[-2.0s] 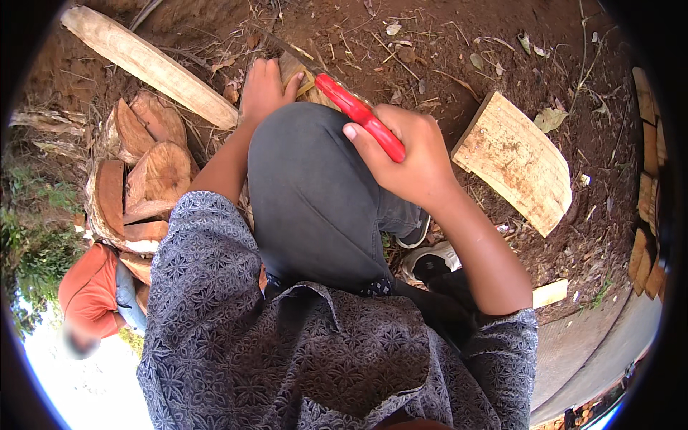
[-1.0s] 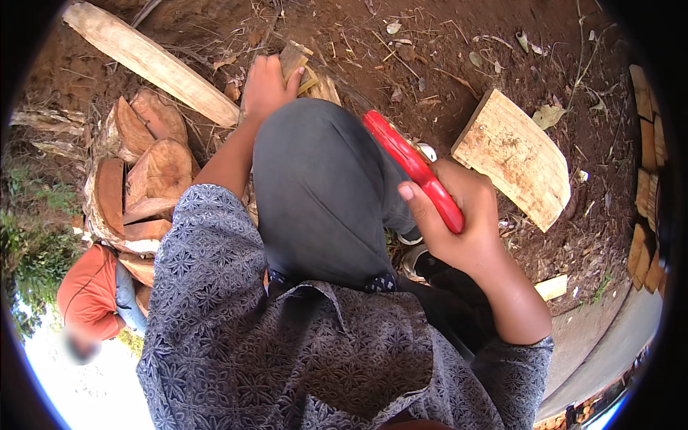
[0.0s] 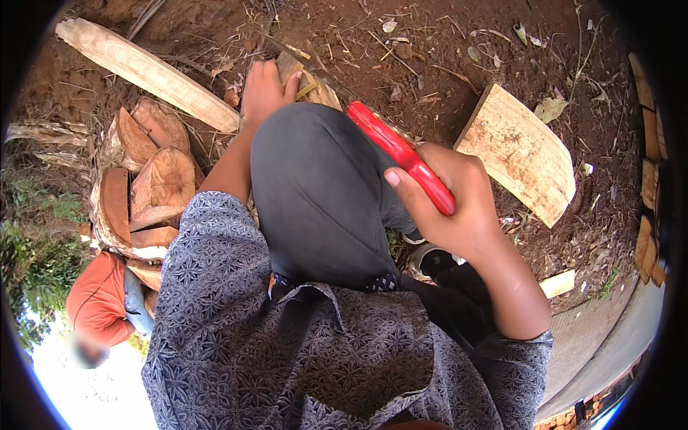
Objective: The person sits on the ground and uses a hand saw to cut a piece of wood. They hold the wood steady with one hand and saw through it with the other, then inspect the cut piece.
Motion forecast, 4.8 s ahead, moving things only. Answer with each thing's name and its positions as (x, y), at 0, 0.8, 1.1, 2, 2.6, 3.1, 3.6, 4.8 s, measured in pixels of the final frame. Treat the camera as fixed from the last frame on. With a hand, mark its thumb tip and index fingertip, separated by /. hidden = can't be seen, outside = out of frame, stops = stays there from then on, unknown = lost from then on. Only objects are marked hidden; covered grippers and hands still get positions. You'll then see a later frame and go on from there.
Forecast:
hand saw with red handle: (351, 106) (351, 103) (332, 78) (346, 89) (427, 65) (359, 87) (361, 87) (355, 75)
right hand: (392, 175)/(413, 182) (391, 167)/(423, 182) (373, 138)/(397, 150) (382, 151)/(406, 160) (465, 151)/(478, 177) (398, 151)/(430, 176) (401, 147)/(431, 172) (399, 126)/(427, 149)

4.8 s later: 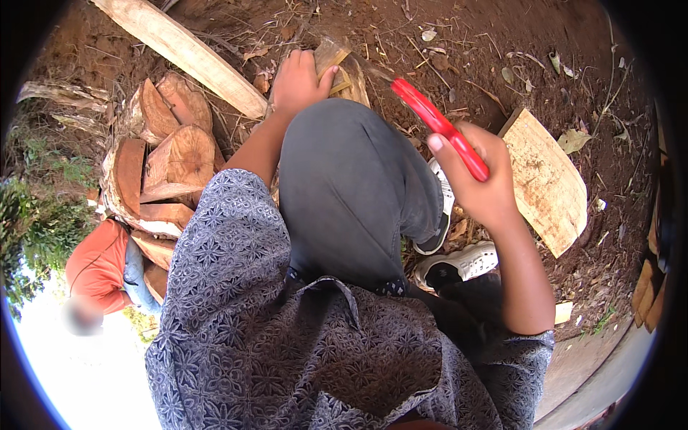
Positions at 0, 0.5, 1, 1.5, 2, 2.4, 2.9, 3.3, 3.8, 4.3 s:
hand saw with red handle: (393, 83) (380, 75) (370, 59) (379, 82) (383, 78) (413, 107) (433, 86) (557, 202) (563, 197) (556, 192)
small wood block: (324, 61) (323, 62) (325, 59) (322, 62) (323, 60) (321, 62) (324, 63) (307, 60) (320, 81) (321, 78)
left hand: (335, 69)/(312, 60) (333, 68)/(309, 59) (336, 71)/(313, 60) (332, 70)/(309, 60) (332, 70)/(310, 58) (330, 71)/(309, 59) (333, 73)/(312, 59) (325, 68)/(300, 49) (328, 92)/(309, 75) (330, 97)/(311, 75)
right hand: (431, 141)/(454, 167) (416, 130)/(438, 152) (401, 107)/(421, 128) (413, 133)/(433, 159) (417, 129)/(438, 155) (446, 161)/(469, 187) (470, 147)/(468, 163) (572, 271)/(562, 285) (578, 254)/(567, 259) (602, 230)/(590, 235)

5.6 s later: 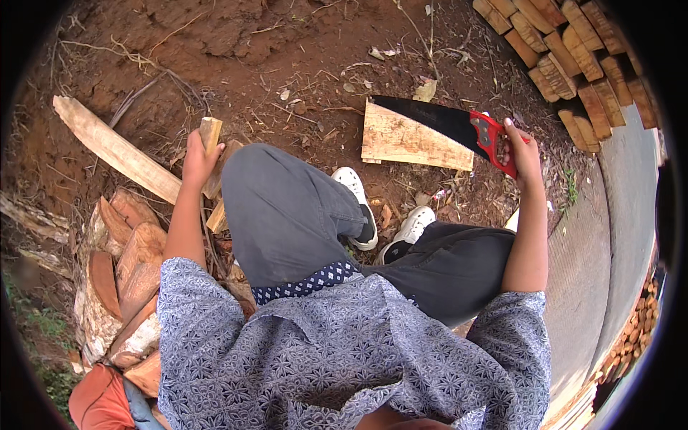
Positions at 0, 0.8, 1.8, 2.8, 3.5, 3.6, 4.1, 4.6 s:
hand saw with red handle: (460, 127) (492, 122) (424, 138) (431, 152) (440, 161) (444, 154) (484, 136) (506, 143)
small wood block: (208, 138) (383, 120) (380, 129) (379, 130) (381, 130) (380, 127) (387, 119) (397, 128)
left hand: (223, 144)/(205, 130) (382, 133)/(380, 110) (403, 117)/(391, 119) (406, 119)/(392, 118) (403, 116)/(392, 118) (402, 111)/(390, 114) (404, 127)/(389, 108) (412, 106)/(386, 96)
right hand: (507, 121)/(501, 136) (535, 145)/(521, 152) (428, 164)/(427, 184) (438, 177)/(436, 198) (449, 191)/(446, 210) (456, 186)/(449, 203) (499, 168)/(485, 180) (517, 177)/(502, 186)

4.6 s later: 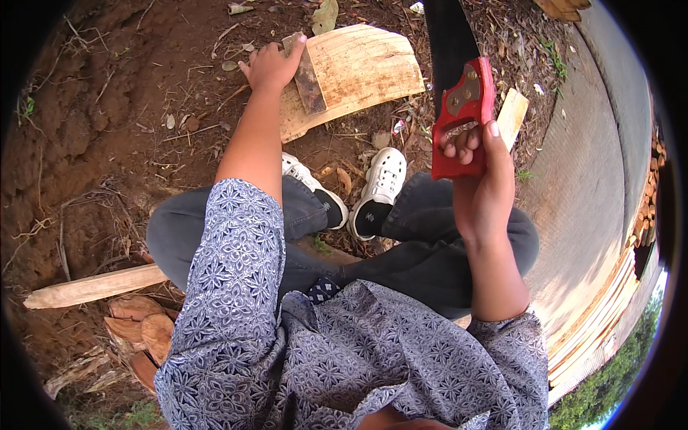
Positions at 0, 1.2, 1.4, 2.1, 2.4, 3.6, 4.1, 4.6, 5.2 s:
hand saw with red handle: (459, 64) (395, 67) (354, 70) (446, 25) outside (335, 34) (316, 30) (334, 29) (351, 31)
small wood block: (305, 77) (281, 85) (276, 87) (278, 68) (280, 72) (288, 63) stops
wide pale wood slab: (342, 77) (320, 99) (311, 98) (313, 91) stops
left hand: (307, 44)/(274, 47) (292, 61)/(269, 37) (284, 69)/(258, 42) (278, 55)/(254, 62) (265, 59)/(265, 71) (275, 59)/(276, 66) stops
right hand: (496, 123)/(472, 145) (417, 127)/(397, 154) (392, 136)/(377, 165) (520, 88)/(483, 102) (441, 18)/(433, 39) (390, 58)/(420, 63) (367, 47)/(398, 51) (388, 46)/(419, 50) (393, 47)/(422, 54)

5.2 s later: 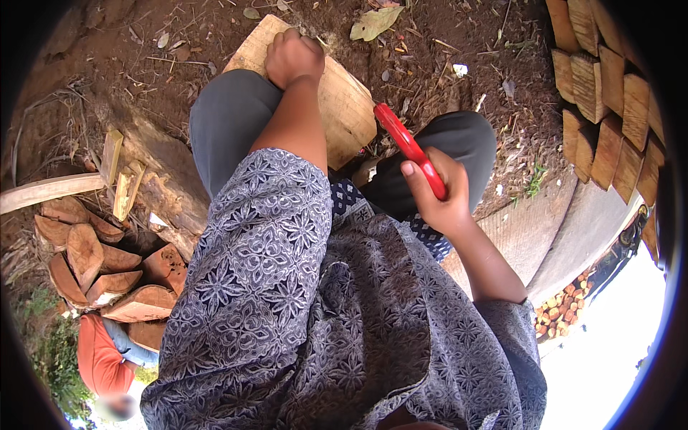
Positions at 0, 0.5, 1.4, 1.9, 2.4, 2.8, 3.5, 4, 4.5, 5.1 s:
hand saw with red handle: (377, 107) (357, 87) (403, 112) (396, 116) (380, 89) (368, 79) (373, 89) (399, 90) (384, 97) (399, 97)
right hand: (395, 157)/(413, 173) (386, 143)/(404, 158) (430, 167)/(438, 184) (427, 173)/(436, 189) (413, 135)/(423, 154) (400, 127)/(411, 145) (398, 132)/(410, 146) (422, 154)/(429, 163) (415, 150)/(418, 161) (440, 140)/(437, 158)

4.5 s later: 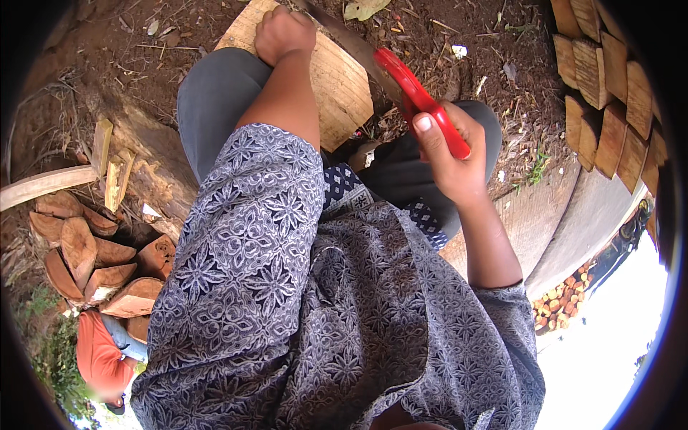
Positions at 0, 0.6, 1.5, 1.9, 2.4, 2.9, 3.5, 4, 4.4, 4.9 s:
hand saw with red handle: (377, 64) (394, 66) (372, 54) (370, 55) (369, 46) (349, 31) (352, 38) (397, 53) (394, 58) (360, 45)
right hand: (413, 119)/(416, 134) (440, 111)/(437, 131) (407, 104)/(414, 124) (404, 103)/(409, 124) (408, 83)/(412, 109) (377, 67)/(386, 92) (380, 81)/(388, 102) (440, 101)/(443, 122) (445, 100)/(446, 123) (394, 78)/(404, 99)

